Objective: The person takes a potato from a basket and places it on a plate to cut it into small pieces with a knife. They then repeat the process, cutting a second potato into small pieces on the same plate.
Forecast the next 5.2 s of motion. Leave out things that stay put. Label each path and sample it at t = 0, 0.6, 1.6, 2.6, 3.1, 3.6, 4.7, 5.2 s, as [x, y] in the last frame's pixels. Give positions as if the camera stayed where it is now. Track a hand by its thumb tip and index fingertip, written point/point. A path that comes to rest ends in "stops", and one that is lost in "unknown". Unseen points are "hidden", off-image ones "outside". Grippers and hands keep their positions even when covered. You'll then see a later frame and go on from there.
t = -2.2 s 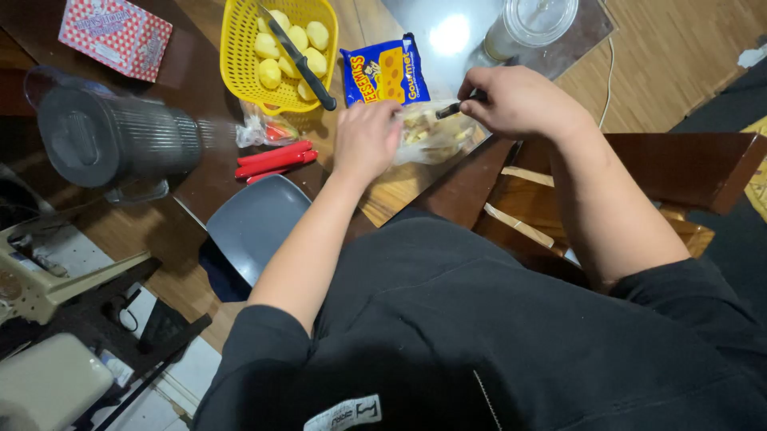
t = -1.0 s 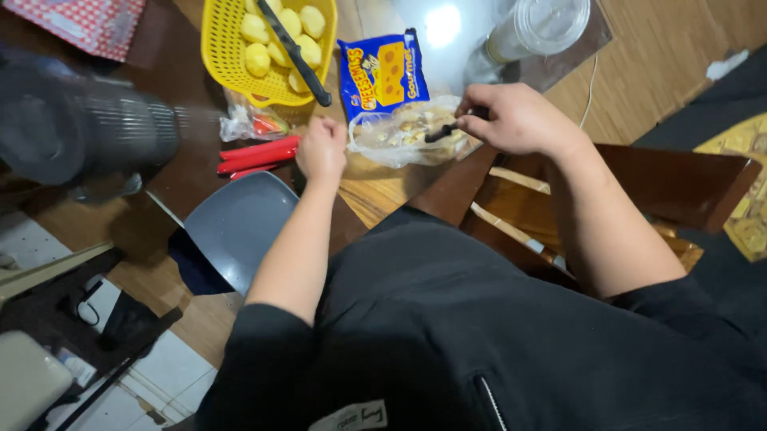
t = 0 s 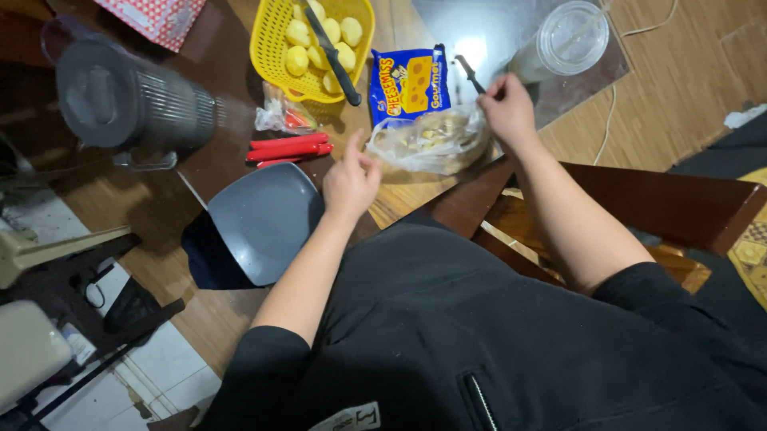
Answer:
black vegetable peeler: [473, 79] [456, 77] [456, 77] hidden hidden hidden hidden hidden
black-handled kitchen knife: [332, 55] [321, 45] [381, 160] [325, 234] [283, 208] [275, 211] [279, 201] [286, 198]
peeled yellow potato: [296, 60] [297, 63] [279, 196] [269, 197] [260, 189] [258, 190] [274, 184] [275, 182]
left hand: [376, 163]/[360, 134] [297, 72]/[295, 53] [287, 204]/[282, 180] [280, 205]/[270, 184] [263, 199]/[254, 185] [265, 198]/[258, 173] [274, 186]/[282, 175] [274, 183]/[281, 173]
right hand: [481, 97]/[494, 94] [332, 113]/[331, 89] [390, 208]/[392, 196] [334, 271]/[340, 254] [298, 258]/[281, 219] [283, 263]/[271, 223] [287, 244]/[274, 207] [293, 245]/[278, 207]

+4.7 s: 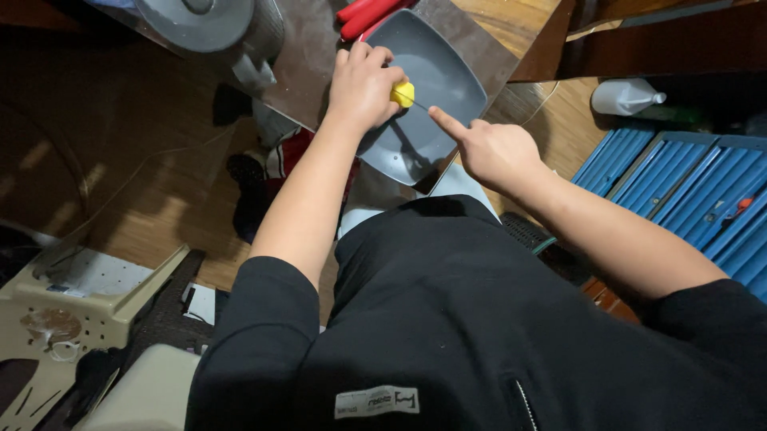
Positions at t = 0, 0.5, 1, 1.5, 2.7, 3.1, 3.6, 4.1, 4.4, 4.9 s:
black-handled kitchen knife: [421, 107] [421, 103] [424, 106] [424, 107] [410, 106] [407, 101] [407, 93] [413, 96] [422, 87] [418, 94]
left hand: [394, 103]/[401, 82] [393, 99]/[398, 81] [393, 100]/[398, 82] [389, 99]/[395, 84] [391, 103]/[393, 88] [393, 116]/[382, 76] [404, 97]/[396, 84] [403, 101]/[396, 82] [405, 102]/[388, 75] [402, 102]/[392, 82]
right hand: [463, 142]/[431, 109] [457, 147]/[430, 110] [457, 150]/[435, 112] [461, 148]/[435, 112] [445, 137]/[414, 108] [445, 135]/[415, 105] [439, 139]/[419, 99] [444, 144]/[429, 108] [454, 146]/[441, 103] [449, 156]/[436, 112]

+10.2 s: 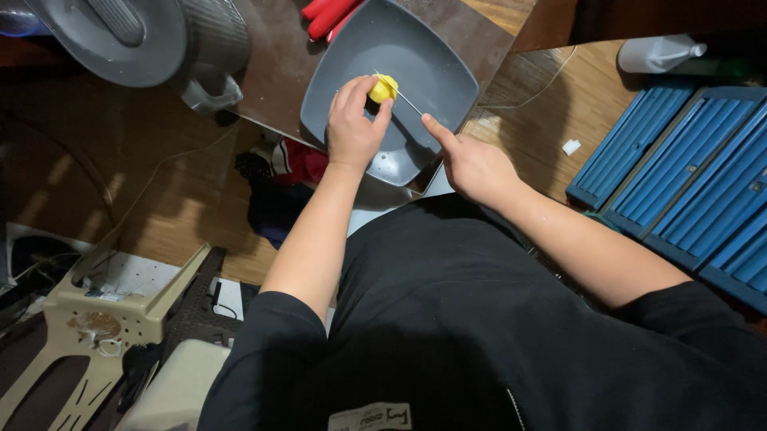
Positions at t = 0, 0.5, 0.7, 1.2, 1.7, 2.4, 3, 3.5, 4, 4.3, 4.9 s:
black-handled kitchen knife: [410, 103] [406, 101] [399, 99] [414, 106] [410, 109] [417, 112] [420, 114] [418, 115] [410, 108] [408, 103] [436, 81]
right hand: [447, 157]/[425, 116] [445, 155]/[423, 115] [440, 149]/[415, 110] [453, 160]/[432, 120] [449, 161]/[430, 121] [456, 164]/[436, 124] [462, 171]/[442, 131] [460, 168]/[440, 129] [450, 161]/[426, 120] [448, 152]/[427, 116] [471, 137]/[457, 94]

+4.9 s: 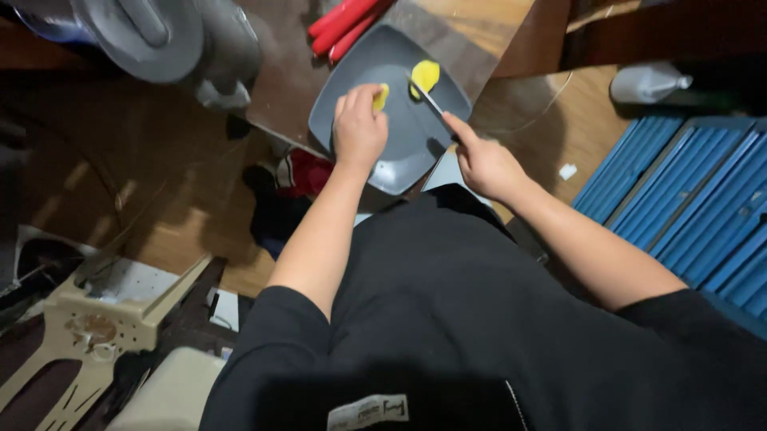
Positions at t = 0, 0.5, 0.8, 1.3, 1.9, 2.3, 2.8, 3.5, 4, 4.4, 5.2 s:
black-handled kitchen knife: [429, 99] [413, 124] [411, 123] [416, 128] [416, 128] [413, 128] [412, 135] [409, 134] [409, 133] [413, 129] [419, 140]
peeled yellow potato: [380, 98] [382, 121] [389, 121] [394, 119] [396, 119] [394, 122] [394, 123] [391, 124] [390, 124] [390, 123] [386, 135]
left hand: [377, 109]/[380, 88] [390, 132]/[384, 121] [397, 132]/[380, 120] [403, 130]/[390, 122] [404, 131]/[391, 125] [406, 133]/[392, 126] [404, 133]/[389, 127] [403, 134]/[389, 130] [401, 133]/[388, 128] [402, 132]/[386, 128] [392, 150]/[385, 141]
right hand: [460, 151]/[448, 111] [452, 162]/[433, 130] [455, 165]/[433, 131] [464, 169]/[436, 136] [461, 168]/[434, 136] [458, 168]/[434, 135] [456, 168]/[424, 137] [460, 163]/[425, 137] [460, 165]/[422, 134] [468, 157]/[432, 128] [471, 167]/[435, 144]

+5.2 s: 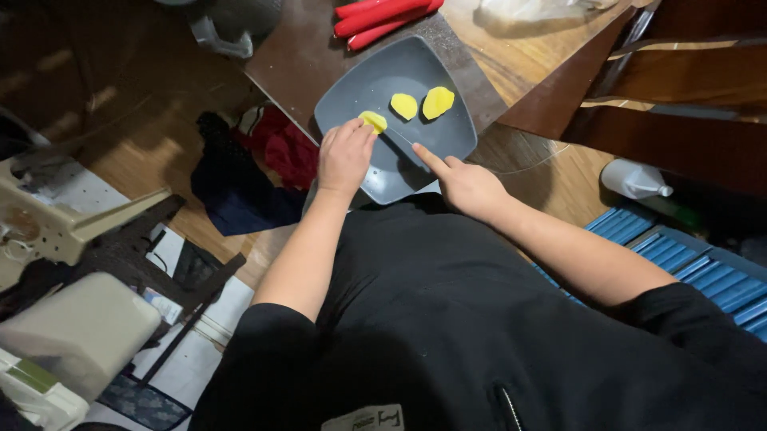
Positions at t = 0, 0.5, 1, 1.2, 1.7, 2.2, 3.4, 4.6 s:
black-handled kitchen knife: [401, 136] [397, 139] [399, 134] [397, 131] [408, 140] [409, 138] [390, 137] [418, 143]
left hand: [373, 138]/[370, 127] [371, 141]/[371, 131] [374, 140]/[371, 134] [374, 140]/[371, 135] [375, 139]/[372, 133] [374, 137]/[369, 133] [371, 136]/[369, 135] [375, 142]/[365, 111]
right hand: [443, 180]/[415, 146] [446, 171]/[410, 143] [452, 161]/[414, 139] [448, 160]/[411, 136] [463, 171]/[426, 147] [462, 174]/[430, 146] [441, 167]/[404, 143] [457, 190]/[441, 156]

